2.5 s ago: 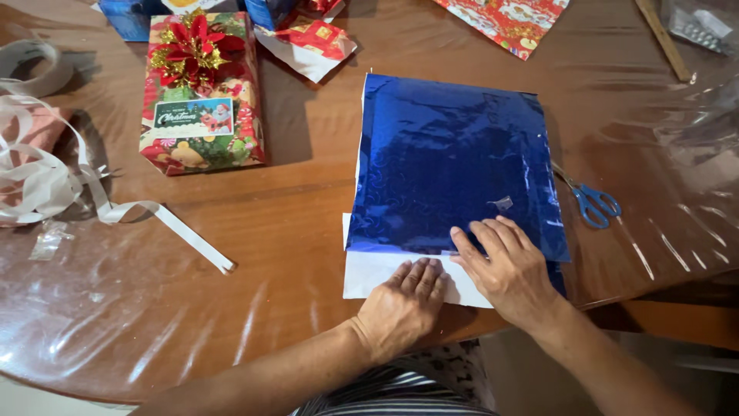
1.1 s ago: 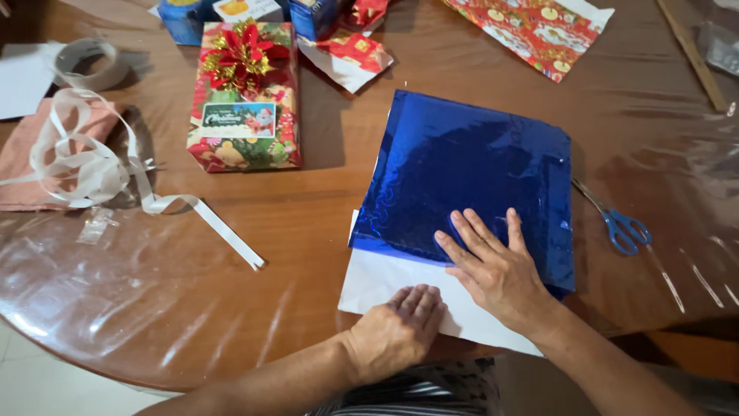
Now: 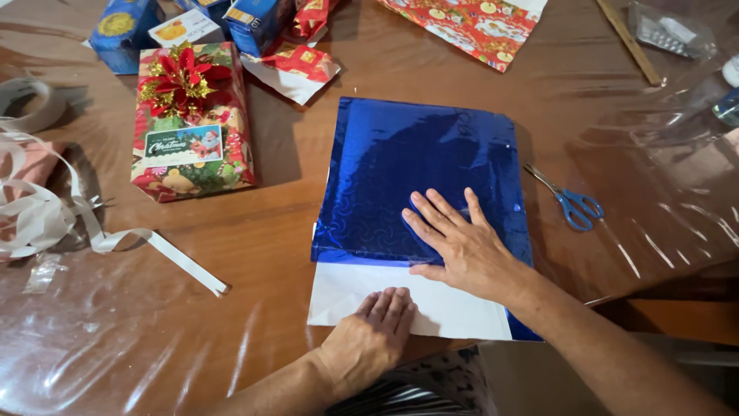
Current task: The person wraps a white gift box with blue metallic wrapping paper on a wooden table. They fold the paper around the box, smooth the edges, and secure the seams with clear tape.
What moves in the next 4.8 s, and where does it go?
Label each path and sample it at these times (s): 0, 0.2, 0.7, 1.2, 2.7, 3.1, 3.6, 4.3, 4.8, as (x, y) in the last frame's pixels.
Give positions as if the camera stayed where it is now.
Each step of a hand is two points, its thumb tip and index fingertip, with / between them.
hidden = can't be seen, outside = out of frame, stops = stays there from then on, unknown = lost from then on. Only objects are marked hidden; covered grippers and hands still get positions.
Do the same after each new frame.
blue metallic wrapping paper around gift box: (423, 202) (425, 201) (420, 198) (425, 202) (423, 200) (416, 202) (424, 199) (419, 198) (428, 182)
left hand: (396, 337)/(405, 298) (395, 335)/(392, 316) (419, 233)/(409, 185) (422, 232)/(414, 186) (418, 232)/(413, 186) (412, 253)/(415, 203) (407, 325)/(410, 292) (398, 321)/(400, 303) (408, 233)/(402, 231)
right hand: (413, 272)/(408, 212) (413, 272)/(407, 212) (442, 226)/(425, 192) (384, 144)/(369, 112) (508, 196)/(509, 198) (431, 272)/(423, 232) (425, 271)/(421, 228) (423, 273)/(424, 225) (458, 268)/(436, 236)

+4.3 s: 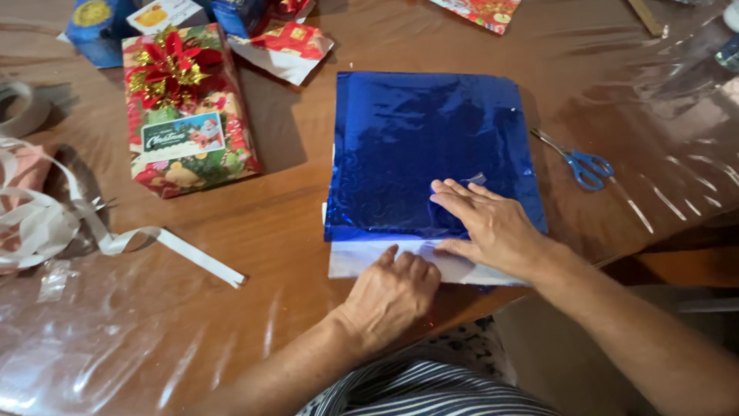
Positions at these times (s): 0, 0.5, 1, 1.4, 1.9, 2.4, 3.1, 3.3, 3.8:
blue metallic wrapping paper around gift box: (431, 168) (438, 150) (433, 143) (433, 142) (432, 148) stops
left hand: (418, 291)/(419, 274) (422, 204)/(415, 203) (416, 202)/(411, 195) (413, 197)/(409, 192) (420, 222)/(427, 199) (461, 259)/(467, 205) (393, 240)/(411, 203) (391, 241)/(411, 206) (400, 248)/(417, 212)
right hand: (439, 243)/(437, 194) (474, 234)/(449, 205) (471, 210)/(485, 194) (425, 256)/(425, 211) (484, 235)/(496, 196) (470, 248)/(482, 199) (467, 239)/(475, 198) (470, 236)/(471, 203) (463, 237)/(456, 211)

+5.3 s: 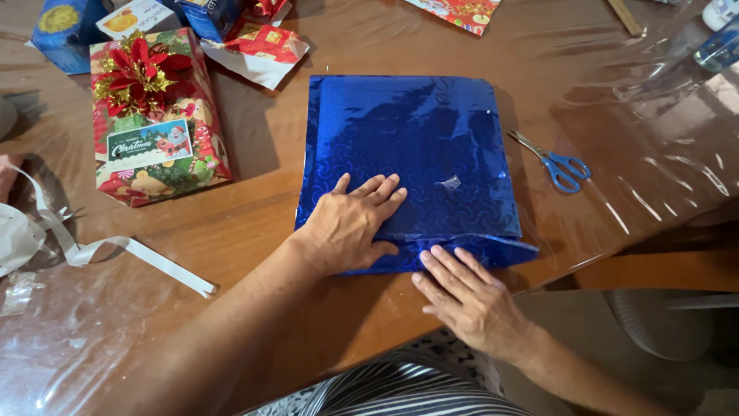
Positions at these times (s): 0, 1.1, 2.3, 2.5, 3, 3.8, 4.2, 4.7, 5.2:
left hand: (389, 254)/(400, 190) (394, 263)/(416, 224) (391, 313)/(393, 266) (359, 312)/(356, 261) (427, 309)/(424, 264) (444, 308)/(458, 261) (449, 308)/(460, 265) (448, 304)/(460, 259) (452, 301)/(458, 257)
right hand: (427, 309)/(419, 274) (439, 302)/(437, 266) (468, 296)/(461, 261) (484, 294)/(486, 260) (486, 272)/(492, 258) (502, 216)/(516, 194) (368, 244)/(345, 219) (361, 240)/(280, 220) (362, 235)/(275, 198)

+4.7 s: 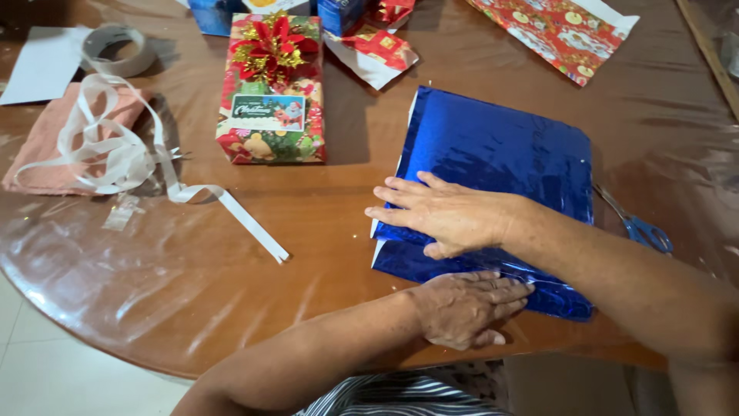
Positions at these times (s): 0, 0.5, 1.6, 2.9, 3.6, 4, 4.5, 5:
left hand: (500, 343)/(521, 303) (509, 341)/(522, 300) (509, 337)/(527, 301) (387, 279)/(397, 267) (404, 327)/(429, 283) (449, 336)/(460, 287) (435, 343)/(457, 292) (430, 267)/(457, 223)
right hand: (437, 254)/(368, 214) (441, 250)/(375, 193) (554, 292)/(547, 244) (567, 288)/(553, 246) (567, 299)/(544, 240) (478, 286)/(499, 219) (492, 279)/(469, 233) (483, 274)/(475, 227)

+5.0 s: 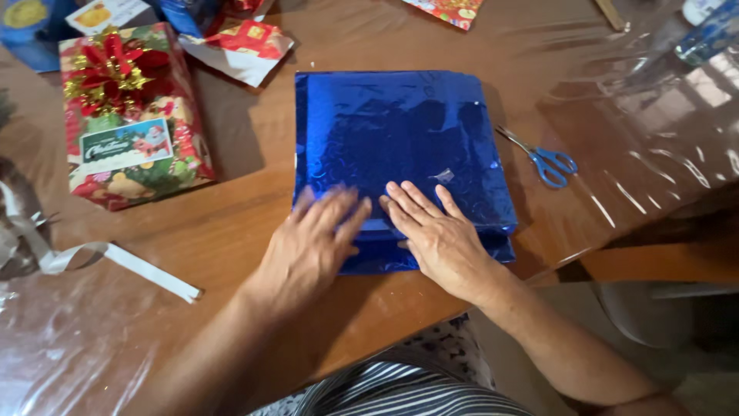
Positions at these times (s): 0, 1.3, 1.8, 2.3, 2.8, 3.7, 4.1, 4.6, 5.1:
left hand: (352, 254)/(363, 203) (393, 330)/(396, 282) (411, 342)/(399, 289) (388, 333)/(374, 282) (337, 328)/(324, 275) (409, 323)/(396, 266) (409, 327)/(397, 269) (407, 326)/(397, 267) (348, 248)/(362, 199)
right hand: (407, 243)/(385, 201) (413, 305)/(407, 279) (420, 319)/(413, 284) (456, 302)/(451, 276) (487, 294)/(486, 270) (387, 242)/(384, 204) (385, 244)/(380, 201) (392, 242)/(383, 200) (397, 250)/(385, 208)

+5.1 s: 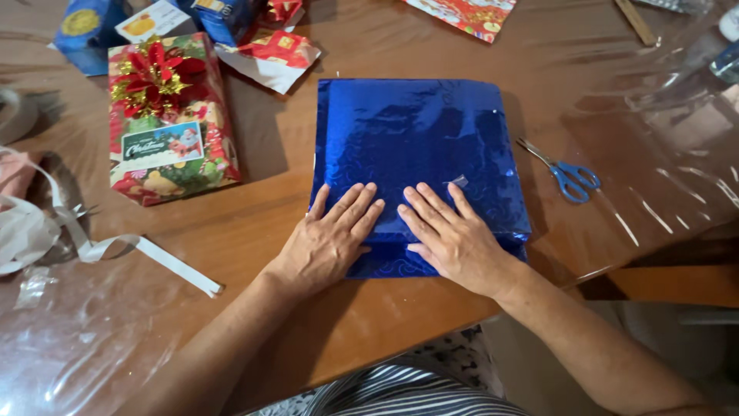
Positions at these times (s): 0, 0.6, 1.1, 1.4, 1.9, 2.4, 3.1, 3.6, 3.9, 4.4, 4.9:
blue metallic wrapping paper around gift box: (416, 173) (413, 174) (410, 167) (413, 167) (413, 165) (412, 161) (410, 156) (410, 157) (406, 159) (411, 156) (411, 155)
left hand: (366, 246)/(381, 199) (361, 247)/(388, 207) (363, 256)/(398, 224) (369, 264)/(404, 238) (377, 279)/(392, 245) (376, 255)/(384, 224) (363, 245)/(382, 225) (353, 241)/(376, 227) (386, 244)/(388, 225) stops
right hand: (414, 250)/(403, 208) (416, 252)/(405, 217) (447, 246)/(438, 228) (449, 266)/(444, 247) (446, 263)/(440, 245) (442, 246)/(446, 238) (469, 237)/(480, 226) (475, 230)/(486, 225) (472, 232)/(479, 225) (441, 238)/(424, 225) (425, 241)/(410, 228)

